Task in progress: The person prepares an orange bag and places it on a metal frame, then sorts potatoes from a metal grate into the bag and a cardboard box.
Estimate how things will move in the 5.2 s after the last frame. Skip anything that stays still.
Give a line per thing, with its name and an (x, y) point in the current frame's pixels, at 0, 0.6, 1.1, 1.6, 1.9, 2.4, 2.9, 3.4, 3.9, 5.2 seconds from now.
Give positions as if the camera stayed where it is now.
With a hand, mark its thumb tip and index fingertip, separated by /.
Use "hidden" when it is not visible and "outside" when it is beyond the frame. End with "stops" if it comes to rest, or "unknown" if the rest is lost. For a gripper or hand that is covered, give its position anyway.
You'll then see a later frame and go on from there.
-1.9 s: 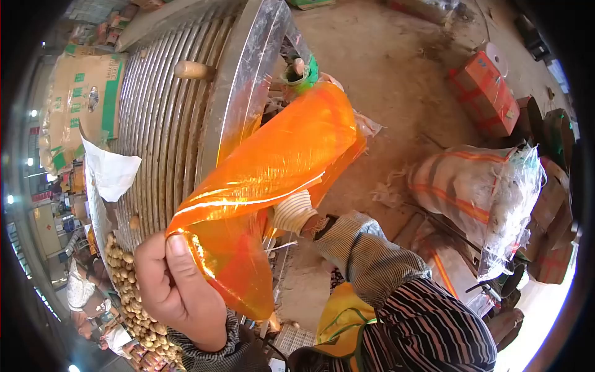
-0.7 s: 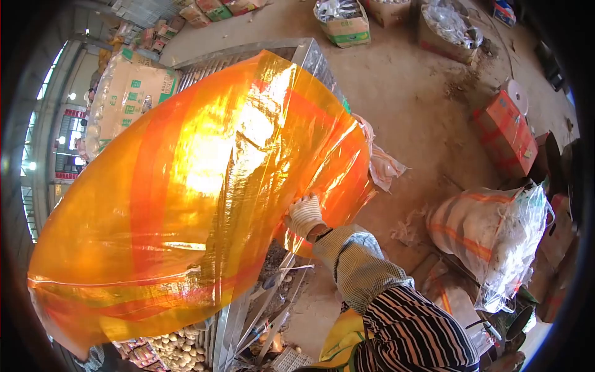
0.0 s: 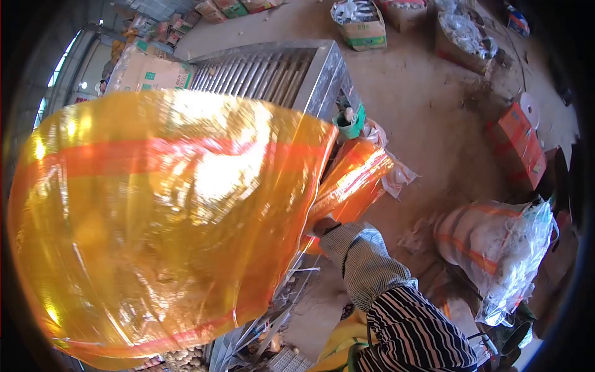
orange plastic bag: (163, 219) (167, 301) (170, 339) outside outside outside outside outside outside outside
right hand: (329, 195)/(312, 195) (323, 216)/(304, 223) (304, 303)/(288, 293) (272, 360)/(266, 344) (271, 351)/(266, 344) (268, 356)/(266, 352) outside outside outside outside

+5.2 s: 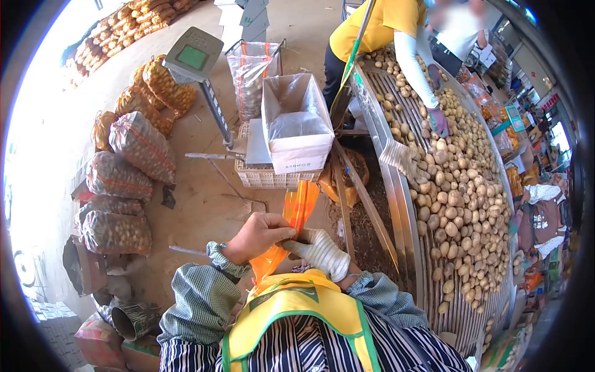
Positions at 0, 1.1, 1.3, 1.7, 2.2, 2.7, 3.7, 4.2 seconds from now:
orange plastic bag: (286, 232) (259, 257) (260, 240) (256, 243) (269, 216) (282, 190) (213, 216) (202, 200)
left hand: (292, 232)/(293, 232) (247, 247)/(244, 249) (227, 216)/(225, 215) (224, 210)/(218, 200) (219, 167)/(221, 169) (245, 145)/(250, 147) (189, 201)/(188, 200) (182, 178)/(185, 177)
right hand: (283, 242)/(281, 239) (275, 247)/(275, 248) (280, 250)/(280, 251) (347, 245)/(341, 244) (382, 241)/(378, 242) (320, 242)/(318, 238) (242, 201)/(241, 198) (231, 183)/(229, 180)

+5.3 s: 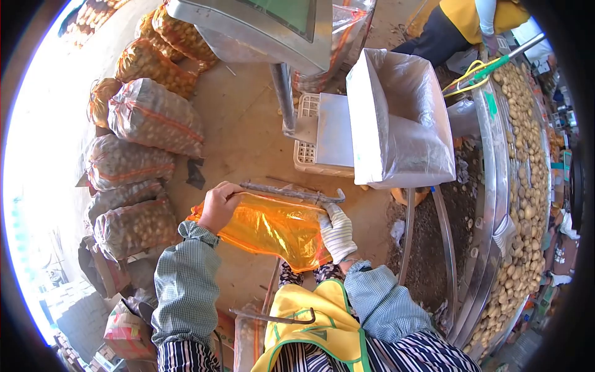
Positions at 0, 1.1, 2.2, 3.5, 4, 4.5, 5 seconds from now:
orange plastic bag: (271, 228) (276, 226) (272, 225) (271, 244) (277, 247) (277, 254) (277, 259)
left hand: (241, 197)/(241, 191) (246, 194)/(248, 186) (245, 190)/(247, 193) (218, 258)/(215, 251) (236, 286)/(234, 283) (240, 294)/(238, 290) (239, 298)/(237, 294)
right hand: (317, 213)/(319, 204) (321, 208)/(321, 194) (321, 205)/(322, 201) (321, 255)/(327, 250) (299, 276)/(323, 264) (295, 302)/(300, 300) (297, 316)/(301, 306)

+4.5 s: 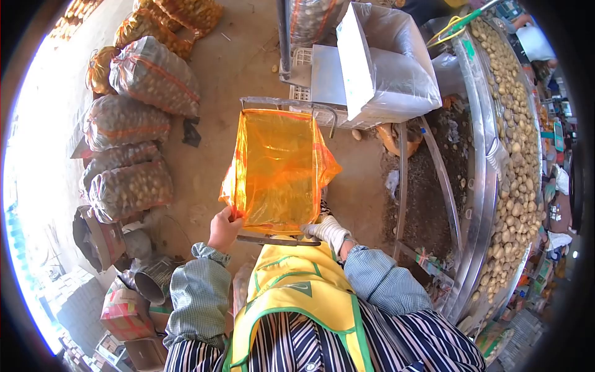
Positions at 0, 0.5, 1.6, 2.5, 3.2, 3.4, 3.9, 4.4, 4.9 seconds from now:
right hand: (299, 226)/(303, 226) (301, 241)/(304, 232) (300, 243)/(307, 233) (301, 237)/(302, 229) (297, 233)/(297, 229) (299, 237)/(296, 229) (293, 238)/(291, 232) (305, 217)/(310, 208) (234, 236)/(244, 232)

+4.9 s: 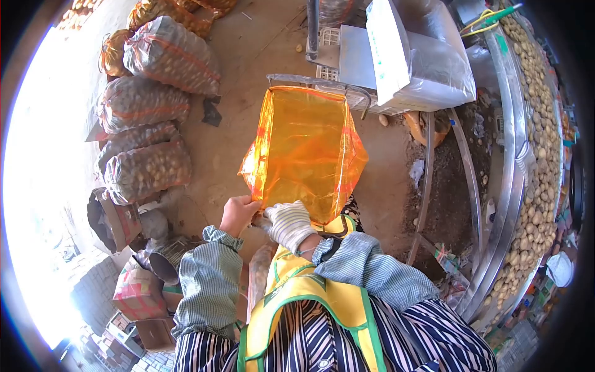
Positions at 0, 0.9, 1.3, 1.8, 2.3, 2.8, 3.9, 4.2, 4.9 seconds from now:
left hand: (260, 203)/(260, 208) (258, 205)/(260, 209) (258, 205)/(259, 209) (259, 204)/(258, 205) (257, 204)/(255, 209) (261, 204)/(260, 209) (250, 211)/(246, 213) stops
right hand: (256, 223)/(267, 219) (254, 217)/(263, 219) (254, 231)/(261, 219) (259, 224)/(257, 217) (262, 253)/(264, 251) (256, 223)/(252, 227) (252, 216)/(250, 221) stops

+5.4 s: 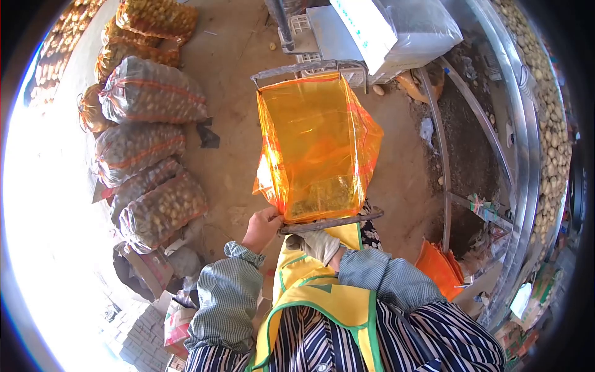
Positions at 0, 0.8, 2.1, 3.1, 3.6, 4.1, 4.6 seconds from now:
orange plastic bag: (314, 149) (316, 148) (316, 147) (311, 147) (314, 147) (308, 145) (331, 146)
left hand: (281, 216)/(281, 217) (283, 213)/(287, 215) (290, 211)/(291, 217) (285, 210)/(288, 213) (289, 209)/(288, 214) (277, 212)/(278, 217) (283, 191)/(275, 190)
right hand: (288, 226)/(283, 225) (291, 224)/(287, 222) (299, 251)/(297, 252) (290, 217)/(298, 213) (345, 188)/(349, 184) (356, 202)/(353, 197) (443, 227)/(441, 227)

